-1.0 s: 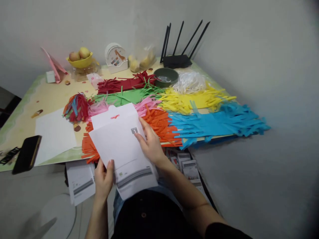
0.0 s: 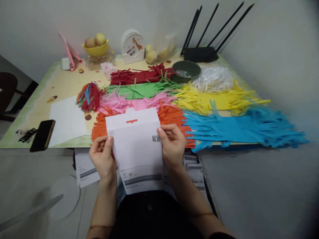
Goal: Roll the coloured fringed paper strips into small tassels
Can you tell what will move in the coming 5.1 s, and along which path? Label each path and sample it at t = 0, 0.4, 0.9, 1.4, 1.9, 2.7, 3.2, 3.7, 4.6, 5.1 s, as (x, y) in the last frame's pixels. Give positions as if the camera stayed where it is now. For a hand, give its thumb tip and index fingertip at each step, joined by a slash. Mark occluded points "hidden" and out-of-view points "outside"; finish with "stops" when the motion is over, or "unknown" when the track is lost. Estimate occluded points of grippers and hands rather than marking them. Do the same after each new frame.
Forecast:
white printed packaging envelope: (138, 153) (139, 157) (142, 161) (146, 167) (145, 171) (145, 170) (145, 171) (145, 171) (142, 168) (144, 172)
left hand: (111, 136)/(108, 139) (111, 137)/(108, 137) (118, 138)/(119, 133) (125, 145)/(128, 148) (136, 147)/(135, 144) (136, 140)/(135, 137) (138, 142)/(136, 136) (141, 137)/(138, 134) (132, 139)/(130, 140) (121, 136)/(116, 147)
right hand: (158, 129)/(159, 131) (156, 131)/(157, 129) (160, 134)/(154, 129) (153, 137)/(147, 137) (150, 141)/(142, 140) (143, 138)/(138, 130) (142, 137)/(141, 137) (143, 136)/(143, 136) unknown

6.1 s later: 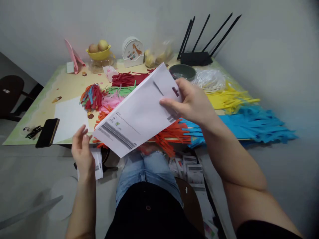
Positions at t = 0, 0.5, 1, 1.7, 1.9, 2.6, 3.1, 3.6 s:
white printed packaging envelope: (140, 112) (128, 128) (141, 125) (151, 162) (152, 162) (153, 164) (153, 160) (148, 158)
left hand: (94, 133)/(94, 128) (100, 147)/(109, 142) (105, 149)/(110, 151) (140, 141)/(139, 134) (139, 142)/(137, 136) (137, 145)/(134, 141) (138, 146)/(133, 130) (131, 146)/(131, 134)
right hand: (156, 104)/(162, 97) (150, 107)/(150, 94) (160, 101)/(156, 87) (153, 131)/(145, 124) (153, 132)/(150, 127) (155, 134)/(156, 132) (158, 131)/(156, 129) (159, 129)/(158, 129)

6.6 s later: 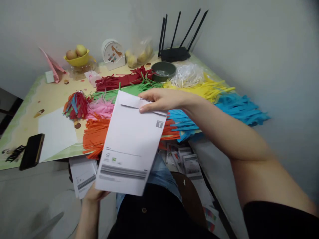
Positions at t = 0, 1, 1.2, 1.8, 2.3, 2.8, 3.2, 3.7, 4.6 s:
white printed packaging envelope: (132, 143) (125, 173) (124, 176) (90, 182) (62, 180) (70, 171) (73, 170) (57, 165) (68, 172)
left hand: (108, 175)/(110, 171) (115, 145)/(116, 142) (114, 143)/(114, 145) (73, 164)/(83, 164) (51, 170)/(60, 172) (62, 152)/(66, 158) (62, 151)/(67, 157) (30, 166)/(40, 164) (20, 177)/(26, 172)
right hand: (138, 114)/(136, 112) (130, 142)/(131, 144) (126, 143)/(130, 143) (81, 154)/(94, 153) (73, 134)/(70, 135) (70, 136)/(66, 138) (70, 136)/(65, 138) (42, 143)/(39, 132) (87, 162)/(85, 157)

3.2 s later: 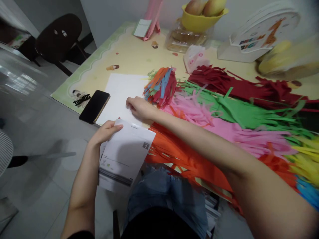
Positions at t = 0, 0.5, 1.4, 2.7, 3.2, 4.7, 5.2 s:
white printed packaging envelope: (125, 154) (139, 161) (161, 196) (141, 123) (141, 108) (142, 112) (144, 114)
multicoloured tassel bundle: (161, 86) (161, 86) (161, 86) (169, 70) (188, 140) hidden hidden
left hand: (125, 125)/(121, 132) (106, 135)/(109, 134) (108, 164)/(106, 149) (148, 144)/(150, 134) (158, 123)/(156, 116) (129, 96)/(127, 99) (134, 97)/(127, 92)
right hand: (133, 108)/(128, 107) (149, 126)/(153, 103) (208, 217)/(190, 188) (170, 66)/(165, 50) (206, 151)/(188, 137) unknown

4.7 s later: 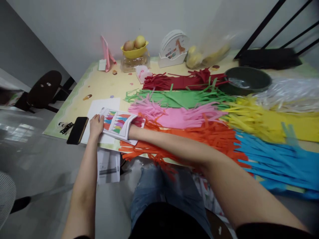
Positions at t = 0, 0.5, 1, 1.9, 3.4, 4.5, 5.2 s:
white printed packaging envelope: (118, 124) (119, 126) (122, 147) (159, 130) (173, 166) (182, 182) (180, 190)
multicoloured tassel bundle: hidden hidden hidden (156, 102) (182, 149) hidden hidden
left hand: (102, 116)/(104, 118) (106, 116)/(101, 114) (114, 147)/(116, 132) (159, 149)/(148, 139) (165, 174)/(156, 166) (158, 160)/(143, 144) (150, 157)/(147, 152)

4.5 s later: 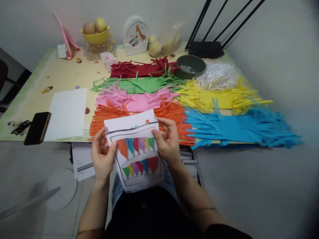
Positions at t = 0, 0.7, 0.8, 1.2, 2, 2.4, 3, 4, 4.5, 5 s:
white printed packaging envelope: (137, 153) (136, 160) (136, 160) (137, 162) (137, 163) (137, 163) (137, 166) (138, 167) stops
left hand: (117, 140)/(104, 128) (112, 140)/(110, 136) (112, 140)/(108, 132) (115, 140)/(111, 136) (123, 136)/(127, 133) (127, 138)/(132, 133) (126, 138)/(130, 141) (123, 142)/(133, 138) (121, 146)/(129, 141) (120, 148)/(121, 141)
right hand: (152, 130)/(156, 120) (152, 132)/(155, 129) (152, 132)/(153, 124) (151, 133)/(151, 130) (149, 133)/(142, 132) (147, 136)/(139, 133) (148, 136)/(141, 133) (150, 139)/(142, 137) (151, 140)/(144, 138) (153, 140)/(146, 139)

